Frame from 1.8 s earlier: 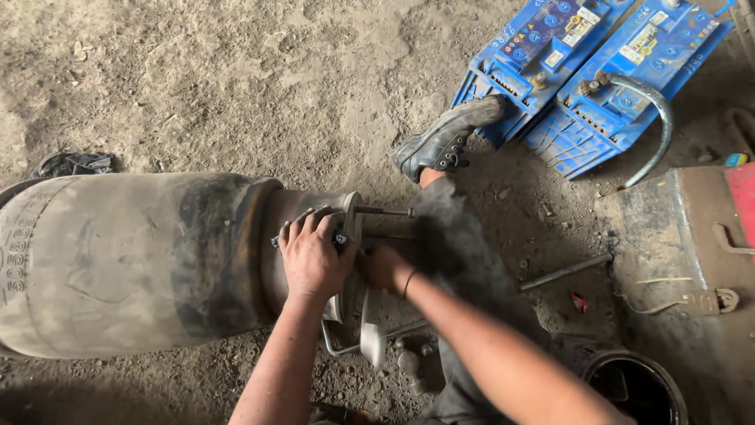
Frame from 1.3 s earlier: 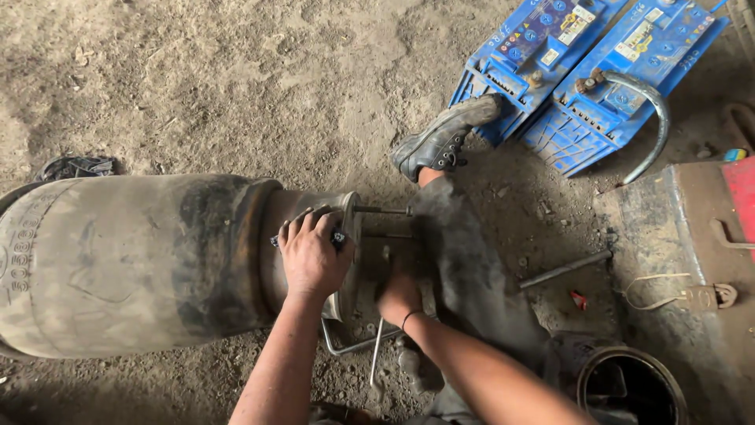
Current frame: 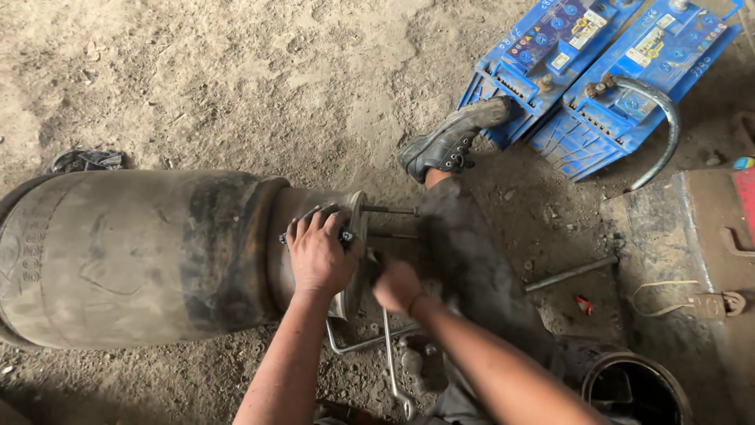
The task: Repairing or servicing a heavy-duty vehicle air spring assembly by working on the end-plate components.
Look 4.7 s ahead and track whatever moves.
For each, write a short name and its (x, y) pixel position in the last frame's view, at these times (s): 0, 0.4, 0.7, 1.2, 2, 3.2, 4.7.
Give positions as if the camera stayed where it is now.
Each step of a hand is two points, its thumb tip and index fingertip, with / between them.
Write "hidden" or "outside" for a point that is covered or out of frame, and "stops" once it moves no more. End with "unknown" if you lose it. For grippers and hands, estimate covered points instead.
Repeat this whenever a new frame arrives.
silver ring spanner: (388, 336) (380, 325) (382, 320) (389, 306) (386, 328) (385, 338) (387, 326)
right hand: (379, 274)/(376, 254) (367, 274)/(367, 267) (375, 283)/(377, 254) (380, 262)/(381, 262) (382, 283)/(387, 255) (378, 281)/(380, 257) (383, 276)/(383, 274)

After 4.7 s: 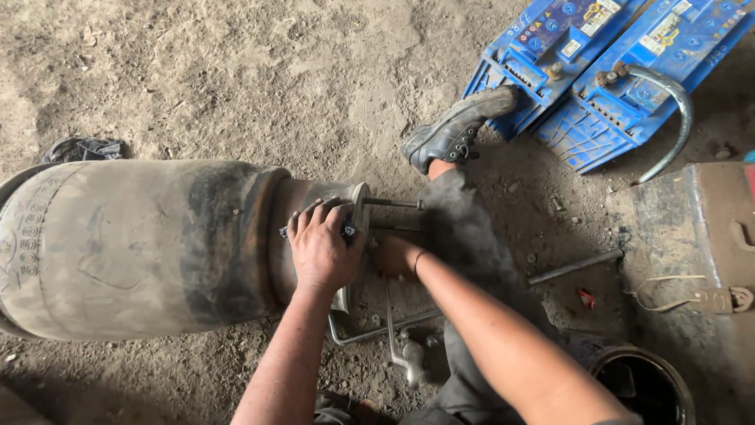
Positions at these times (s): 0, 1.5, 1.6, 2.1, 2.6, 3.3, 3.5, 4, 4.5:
silver ring spanner: (390, 316) (398, 275) (406, 251) (363, 296) (380, 311) (387, 348) stops
right hand: (386, 267)/(386, 265) (376, 256)/(370, 262) (373, 251)/(371, 257) (377, 270)/(382, 269) (380, 276)/(382, 264) (380, 255)/(375, 254) (375, 255)/(372, 249) (373, 259)/(369, 252) (368, 246)/(361, 244)

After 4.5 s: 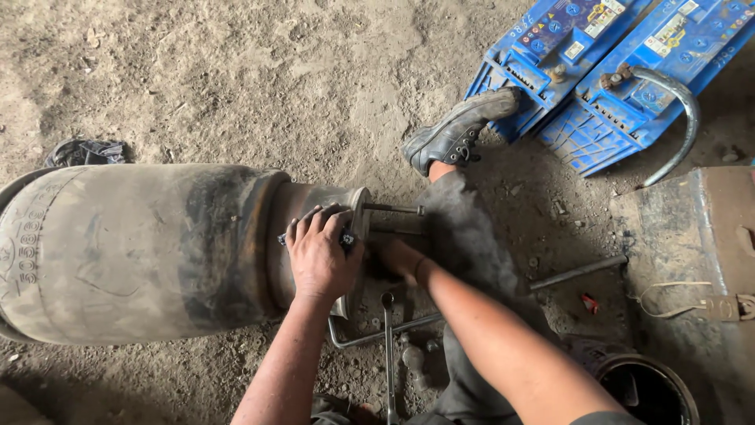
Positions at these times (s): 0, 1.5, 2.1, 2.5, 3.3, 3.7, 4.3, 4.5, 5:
rubber air spring with metal piston: (175, 253) (175, 250) (174, 251) (175, 251) (176, 253) (174, 256) (166, 255) (176, 255) (196, 291)
round metal end plate: (359, 250) (359, 250) (359, 250) (359, 250) (359, 250) (359, 250) (357, 254) (375, 290) (391, 364)
long steel bolt: (394, 208) (394, 208) (394, 208) (394, 208) (394, 208) (394, 208) (384, 215) (402, 271) (422, 355)
small blue-and-white patterned rag: (347, 240) (346, 238) (345, 238) (347, 239) (346, 239) (346, 240) (342, 255) (336, 313) (253, 296)
left hand: (359, 240)/(346, 212) (356, 238)/(345, 211) (357, 241)/(345, 212) (358, 240)/(346, 212) (357, 241)/(345, 213) (360, 240)/(345, 212) (357, 249)/(344, 225) (345, 295)/(343, 282) (260, 283)/(252, 276)
right hand: (370, 251)/(363, 249) (362, 249)/(361, 244) (362, 252)/(359, 245) (364, 253)/(361, 244) (365, 251)/(362, 241) (372, 262)/(366, 262) (396, 221)/(403, 225) (397, 273)/(408, 277) (411, 359)/(425, 353)

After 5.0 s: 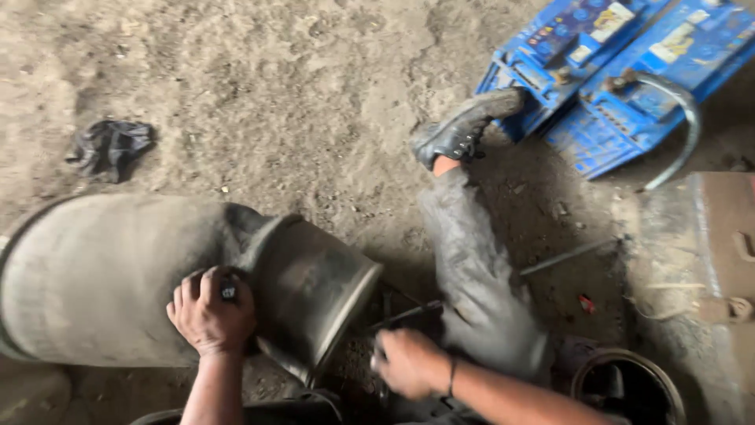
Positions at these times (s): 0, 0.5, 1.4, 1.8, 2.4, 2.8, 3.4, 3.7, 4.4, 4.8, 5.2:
rubber air spring with metal piston: (177, 283) (149, 268) (162, 285) stops
round metal end plate: (352, 360) (352, 361) (347, 370) (349, 383) (348, 381) (342, 380) (343, 382) (342, 375) (337, 366) (341, 372) (339, 376)
long steel bolt: (377, 354) (393, 394) (375, 393) (375, 401) (379, 385) (385, 384) (384, 385) (384, 379) (398, 365) (396, 374) (386, 376)
small blue-and-white patterned rag: (228, 290) (206, 233) (302, 377) (299, 384) (293, 395) (289, 404) (290, 397) (289, 394) (301, 389) (299, 388) (293, 389)
left hand: (236, 279)/(228, 272) (213, 227)/(200, 222) (321, 377)/(288, 383) (334, 359)/(303, 373) (334, 352)/(303, 361) (352, 409)/(357, 389) (353, 390)/(352, 387) (352, 393)/(351, 392) (361, 389)/(357, 395) (359, 383)/(356, 383) (355, 383)/(351, 382)
right hand: (374, 356)/(390, 352) (403, 406)/(400, 382) (379, 395)/(391, 396) (384, 401)/(393, 400) (388, 383)/(403, 386) (396, 372)/(399, 367) (399, 380)/(401, 375) (392, 382)/(402, 376) (417, 360)/(413, 345) (401, 374)/(405, 367) (393, 376)/(401, 371)

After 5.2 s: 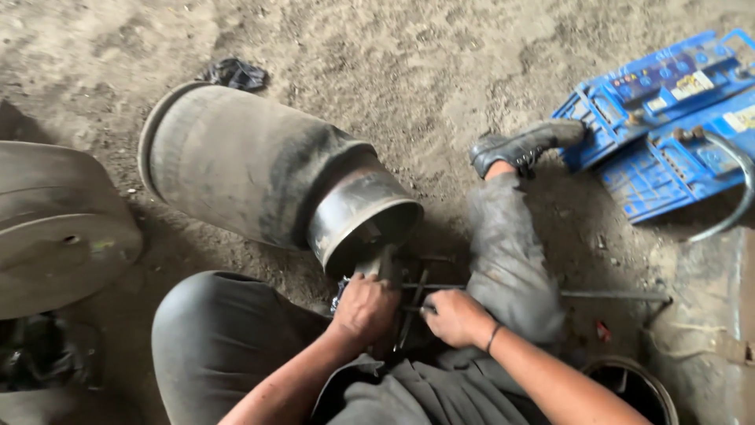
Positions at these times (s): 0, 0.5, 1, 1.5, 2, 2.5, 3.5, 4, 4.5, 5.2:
long steel bolt: (418, 309) (419, 305) (422, 307) (425, 305) (425, 310) (422, 308) (391, 308) (390, 310) (387, 313) hidden
small blue-and-white patterned rag: (340, 294) (344, 286) (346, 288) (348, 290) (348, 292) (350, 289) (342, 336) stops
left hand: (391, 307)/(386, 307) (392, 300)/(389, 304) (397, 302)/(392, 306) (395, 303)/(391, 306) (399, 297)/(399, 296) (399, 298)/(401, 297) (371, 324)/(355, 304) (370, 327)/(352, 311) stops
right hand: (423, 314)/(429, 316) (437, 312)/(429, 301) (436, 315)/(432, 306) (433, 312)/(429, 307) (438, 321)/(432, 311) (436, 310)/(429, 300) (400, 304)/(401, 302) (395, 305)/(399, 299) (394, 312)/(398, 302) (394, 314)/(401, 315)

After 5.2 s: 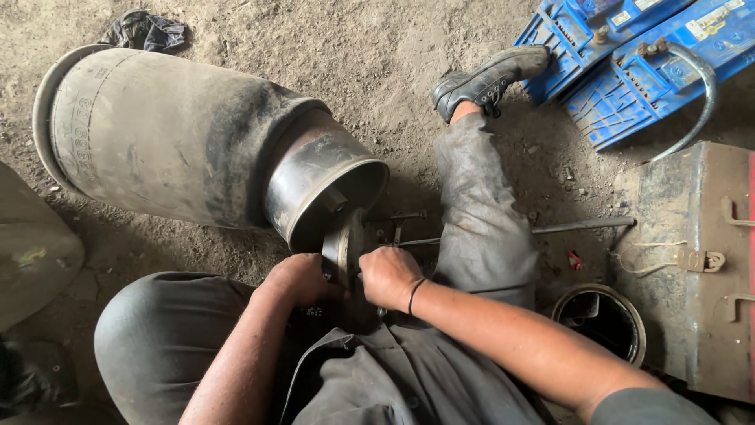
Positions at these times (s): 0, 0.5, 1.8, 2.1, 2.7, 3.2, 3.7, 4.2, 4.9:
left hand: (342, 298)/(324, 283) (343, 296)/(327, 279) (342, 296)/(325, 284) (342, 297)/(319, 284) (345, 295)/(313, 278) (348, 286)/(314, 281) (351, 282)/(324, 265) (341, 277)/(317, 265) (348, 279)/(324, 267)
right hand: (366, 278)/(373, 278) (359, 275)/(373, 277) (367, 277)/(372, 264) (374, 270)/(368, 264) (393, 218)/(395, 216) (380, 216)/(380, 216) (399, 223)/(401, 225) (390, 234)/(392, 237) (390, 226)/(391, 226)

